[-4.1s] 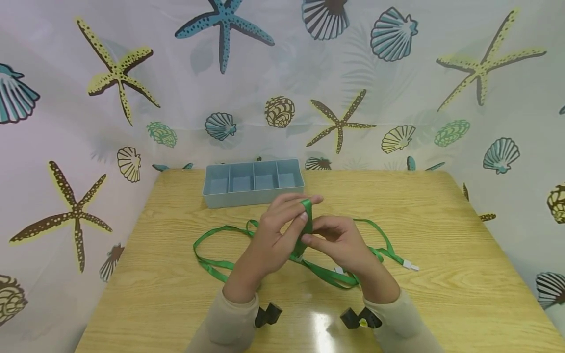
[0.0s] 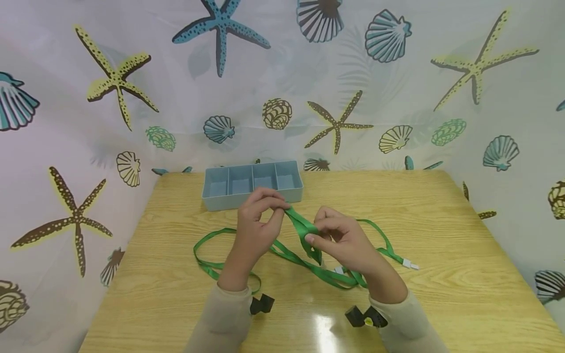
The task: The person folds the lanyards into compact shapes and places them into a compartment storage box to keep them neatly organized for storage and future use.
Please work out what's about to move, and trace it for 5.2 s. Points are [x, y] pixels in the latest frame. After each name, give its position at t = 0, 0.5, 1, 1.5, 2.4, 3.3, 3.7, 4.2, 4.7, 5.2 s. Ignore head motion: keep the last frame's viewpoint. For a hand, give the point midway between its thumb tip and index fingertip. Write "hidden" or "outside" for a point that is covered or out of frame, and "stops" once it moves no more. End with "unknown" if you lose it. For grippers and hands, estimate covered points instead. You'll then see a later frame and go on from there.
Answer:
green lanyard with white clip: [305, 233] [313, 226] [319, 222] [328, 221] [324, 218] [319, 217] [316, 221] [320, 228] [318, 235] [321, 242]
left hand: [288, 206] [300, 212] [312, 220] [323, 224] [332, 225] [310, 209] [307, 210] [313, 214] [314, 219] [316, 222]
right hand: [313, 240] [317, 223] [322, 216] [326, 212] [323, 216] [330, 221] [330, 217] [312, 212] [310, 227] [313, 232]

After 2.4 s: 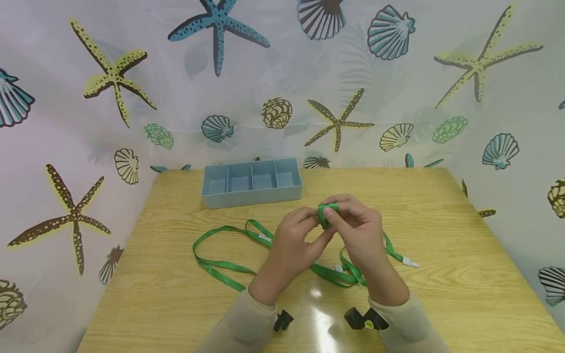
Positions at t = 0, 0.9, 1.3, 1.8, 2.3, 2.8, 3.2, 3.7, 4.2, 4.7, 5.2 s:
green lanyard with white clip: [325, 215] [320, 214] [317, 218] [321, 225] [319, 232] [323, 239] [322, 236] [327, 240] [351, 225] [352, 229] [354, 234]
left hand: [333, 223] [310, 207] [308, 207] [314, 211] [315, 216] [317, 219] [318, 220] [320, 229] [298, 219] [278, 203] [260, 198]
right hand: [324, 213] [331, 218] [331, 214] [313, 209] [311, 224] [314, 230] [314, 232] [318, 238] [346, 221] [349, 228] [351, 231]

